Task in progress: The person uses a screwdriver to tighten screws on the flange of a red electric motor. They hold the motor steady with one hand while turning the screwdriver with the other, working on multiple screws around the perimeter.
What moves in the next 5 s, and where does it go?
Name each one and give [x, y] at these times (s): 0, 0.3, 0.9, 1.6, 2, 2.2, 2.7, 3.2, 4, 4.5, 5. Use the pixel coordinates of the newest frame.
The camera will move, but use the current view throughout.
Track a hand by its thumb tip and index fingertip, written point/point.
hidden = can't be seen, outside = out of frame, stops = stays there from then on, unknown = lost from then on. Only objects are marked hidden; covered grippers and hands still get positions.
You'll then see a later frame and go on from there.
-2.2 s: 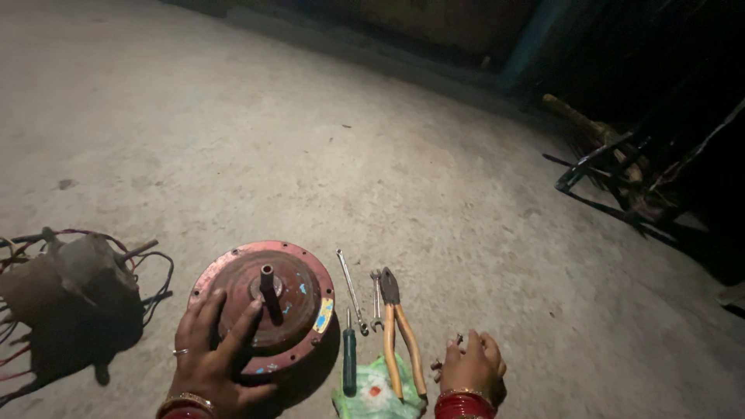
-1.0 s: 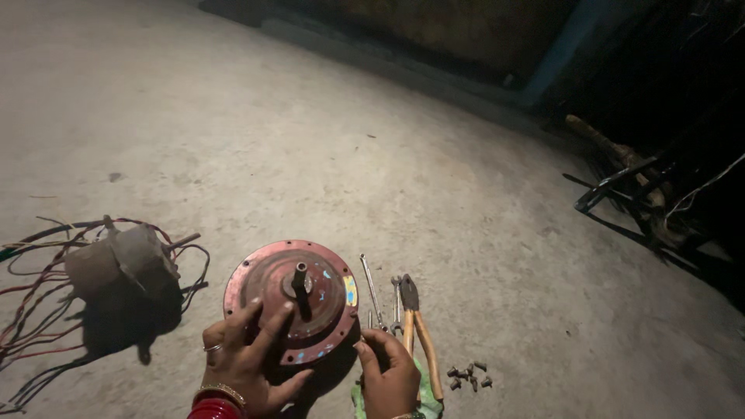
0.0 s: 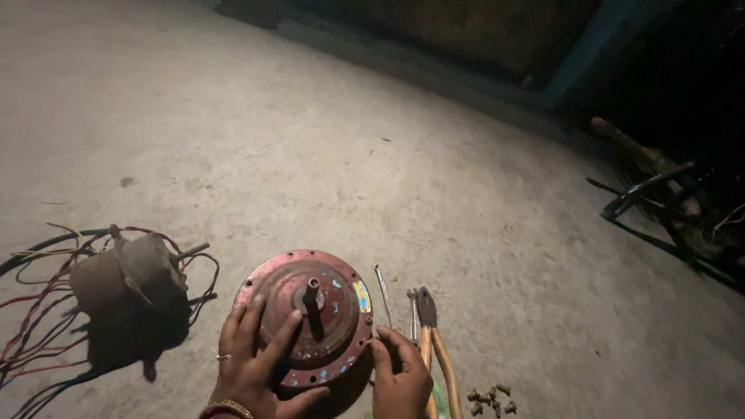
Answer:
green-handled screwdriver: [396, 373] [396, 373] [396, 373] [396, 373] [396, 373] [396, 373] [385, 361] [427, 328] [416, 327] [413, 324] [409, 326]
right hand: [376, 342]/[384, 331] [373, 344]/[379, 332] [369, 346]/[371, 330] [368, 349]/[369, 331] [397, 341]/[402, 325] [413, 343]/[418, 329] [384, 378]/[404, 344] [426, 320]/[433, 321] [420, 324]/[450, 299] [406, 332]/[437, 293] [399, 334]/[436, 290]

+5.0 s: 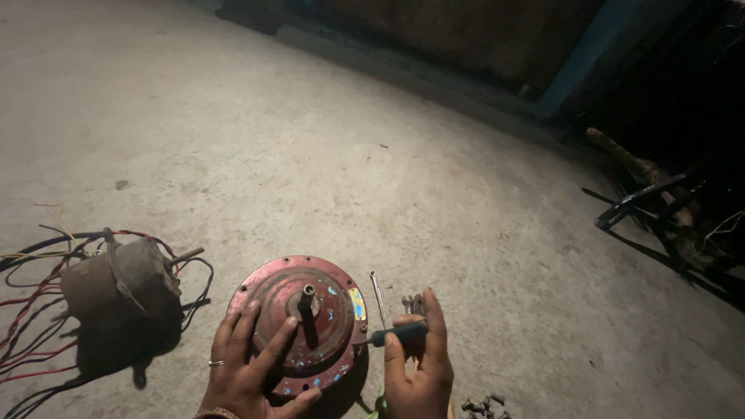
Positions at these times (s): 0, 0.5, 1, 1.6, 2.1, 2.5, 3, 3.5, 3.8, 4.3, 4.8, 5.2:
right hand: [393, 341]/[431, 297] [402, 335]/[433, 305] [376, 359]/[407, 308] [392, 338]/[448, 304] [383, 341]/[441, 298] [383, 337]/[432, 300] [375, 334]/[430, 295] [378, 340]/[414, 297] [386, 340]/[421, 295] [380, 338]/[412, 292] [366, 335]/[406, 287] [366, 336]/[397, 286]

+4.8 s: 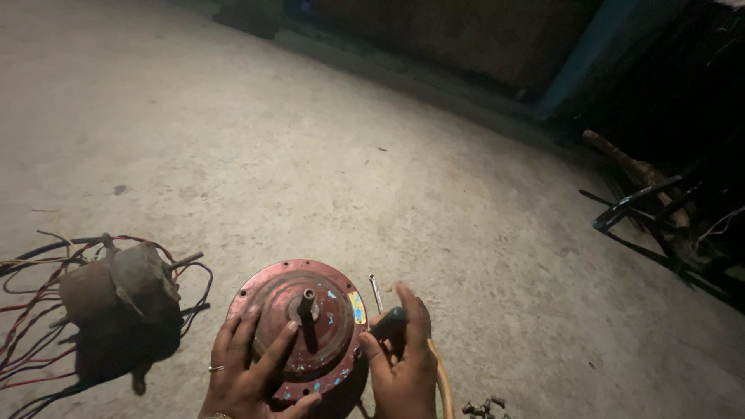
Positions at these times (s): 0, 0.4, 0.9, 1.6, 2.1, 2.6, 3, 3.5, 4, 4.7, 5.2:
green-handled screwdriver: [383, 328] [385, 329] [395, 337] [390, 329] [390, 329] [395, 348] [396, 342] [401, 326] [394, 332] [389, 332] [396, 332]
right hand: [365, 337]/[405, 289] [366, 339]/[396, 288] [381, 344]/[405, 301] [367, 329]/[403, 292] [366, 342]/[414, 285] [367, 338]/[418, 285] [380, 334]/[434, 282] [397, 331]/[448, 287] [384, 340]/[419, 286] [384, 342]/[406, 309] [392, 338]/[427, 306]

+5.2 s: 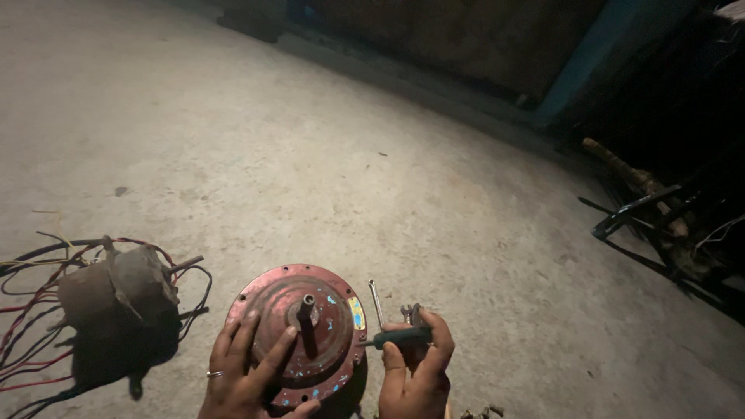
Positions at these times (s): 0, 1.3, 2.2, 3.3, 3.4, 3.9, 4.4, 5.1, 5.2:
right hand: [392, 345]/[428, 313] [383, 347]/[405, 307] [383, 343]/[401, 293] [381, 342]/[408, 301] [378, 343]/[411, 295] [377, 343]/[403, 302] [376, 339]/[416, 296] [371, 345]/[404, 313] [379, 346]/[415, 307]

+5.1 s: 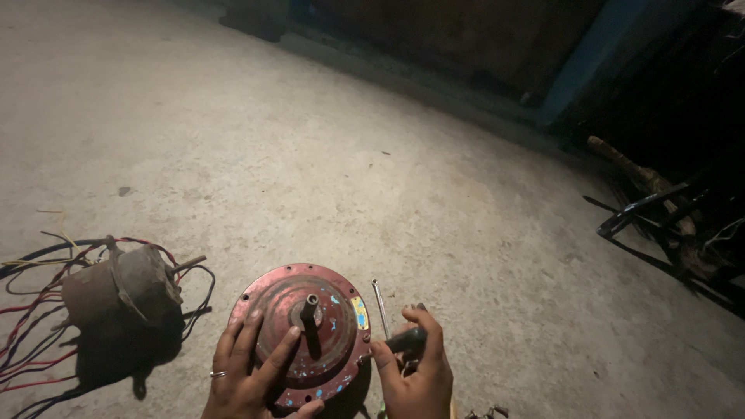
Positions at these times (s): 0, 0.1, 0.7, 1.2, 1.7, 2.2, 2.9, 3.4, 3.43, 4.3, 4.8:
right hand: [375, 344]/[408, 313] [383, 346]/[418, 307] [386, 349]/[433, 294] [375, 346]/[402, 310] [381, 341]/[408, 309] [390, 341]/[425, 301] [386, 338]/[411, 298] [372, 341]/[404, 311] [374, 341]/[404, 310] [379, 343]/[405, 324] [380, 341]/[405, 332]

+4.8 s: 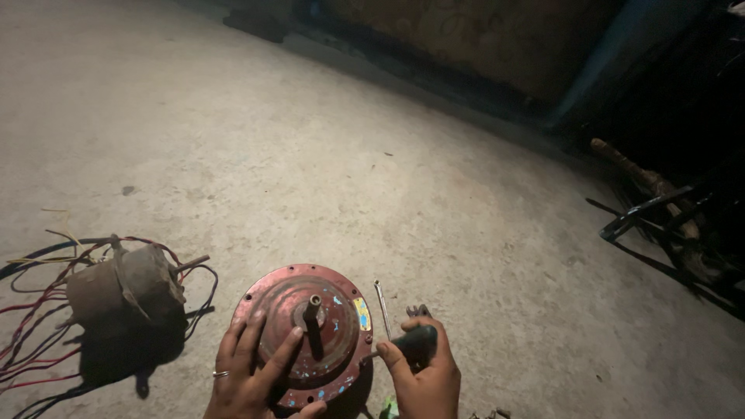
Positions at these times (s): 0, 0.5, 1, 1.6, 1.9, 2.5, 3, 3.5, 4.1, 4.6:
green-handled screwdriver: [404, 343] [404, 341] [405, 350] [400, 348] [402, 348] [402, 341] [400, 340] [386, 350] [401, 347] [399, 343]
left hand: [320, 405]/[296, 336] [321, 403]/[296, 336] [320, 403]/[296, 337] [319, 403]/[295, 336] [319, 403]/[296, 336] [319, 405]/[296, 338] [319, 406]/[297, 337] [312, 403]/[291, 335] [305, 417]/[289, 337] [308, 416]/[296, 342]
right hand: [382, 344]/[408, 334] [389, 346]/[409, 319] [385, 350]/[407, 322] [382, 345]/[406, 311] [390, 348]/[424, 303] [388, 344]/[415, 306] [383, 341]/[401, 324] [364, 358]/[370, 335] [383, 351]/[412, 315] [386, 351]/[392, 331]

